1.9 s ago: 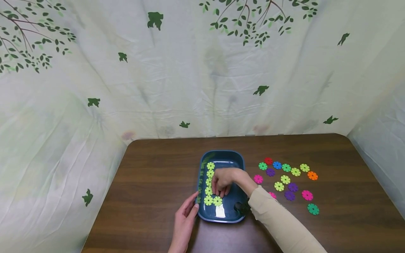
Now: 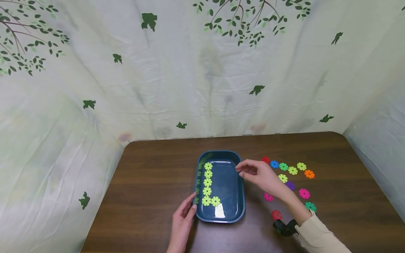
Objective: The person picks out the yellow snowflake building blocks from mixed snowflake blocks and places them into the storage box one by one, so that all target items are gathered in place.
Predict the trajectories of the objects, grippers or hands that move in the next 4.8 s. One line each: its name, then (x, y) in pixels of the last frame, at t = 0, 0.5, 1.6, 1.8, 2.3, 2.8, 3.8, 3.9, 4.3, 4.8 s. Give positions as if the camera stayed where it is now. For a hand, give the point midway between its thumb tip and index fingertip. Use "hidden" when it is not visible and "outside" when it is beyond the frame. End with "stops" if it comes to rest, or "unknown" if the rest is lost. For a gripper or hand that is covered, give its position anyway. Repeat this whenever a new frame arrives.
yellow snowflake block: (276, 185) (276, 185) (276, 185) (276, 186) (276, 186) (276, 186) (276, 185) (275, 184) (268, 182) (257, 179)
right hand: (232, 172) (248, 177) (270, 184) (270, 185) (268, 187) (268, 187) (270, 184) (269, 183) (262, 181) (251, 177)

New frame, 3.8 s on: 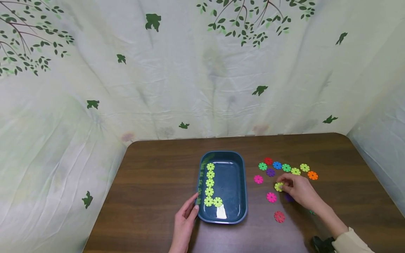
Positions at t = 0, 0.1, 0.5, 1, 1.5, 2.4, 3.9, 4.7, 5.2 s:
yellow snowflake block: (279, 186) (278, 185) (271, 183) (260, 179) (247, 178) (235, 188) (218, 190) stops
right hand: (272, 185) (272, 184) (264, 182) (254, 178) (240, 177) (226, 186) (211, 188) (211, 186) (210, 179)

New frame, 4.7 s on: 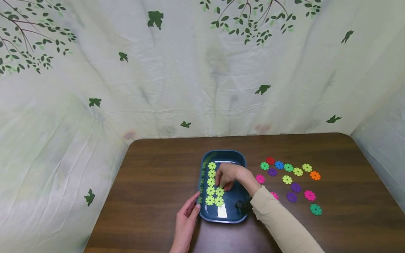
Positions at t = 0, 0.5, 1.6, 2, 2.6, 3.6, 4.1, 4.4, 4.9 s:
right hand: (213, 185) (211, 178) (221, 180) (231, 177) (255, 181) (278, 177) (279, 179) (278, 180) (277, 182)

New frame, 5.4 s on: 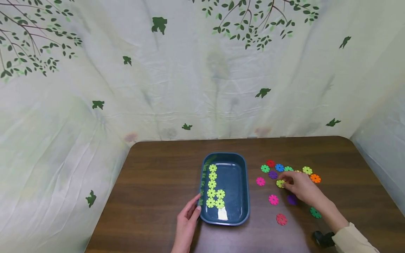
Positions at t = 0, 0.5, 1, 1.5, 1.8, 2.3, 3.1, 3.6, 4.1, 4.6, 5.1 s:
yellow snowflake block: (281, 183) (273, 181) (260, 177) (246, 173) (239, 174) (232, 177) (224, 181) (221, 182) stops
right hand: (274, 184) (267, 181) (254, 177) (241, 173) (233, 173) (224, 174) (217, 179) (215, 179) (214, 180) (215, 179) (211, 176)

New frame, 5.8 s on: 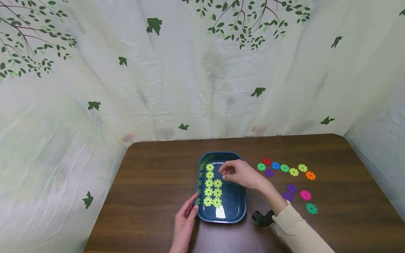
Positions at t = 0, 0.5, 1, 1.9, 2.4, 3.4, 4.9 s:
yellow snowflake block: (294, 172) (294, 172) (294, 172) (294, 172) (293, 172) (293, 173) (268, 168)
right hand: (215, 176) (233, 176) (258, 178) (287, 173) (288, 171) (285, 174) (263, 167)

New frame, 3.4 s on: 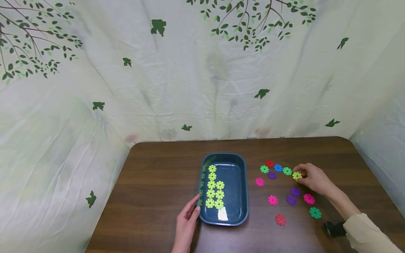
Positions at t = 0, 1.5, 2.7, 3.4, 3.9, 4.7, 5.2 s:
yellow snowflake block: (297, 176) (271, 171) (242, 165) (232, 169) (225, 170) (220, 175) (220, 175)
right hand: (289, 177) (266, 170) (236, 163) (226, 167) (219, 168) (214, 172) (215, 173)

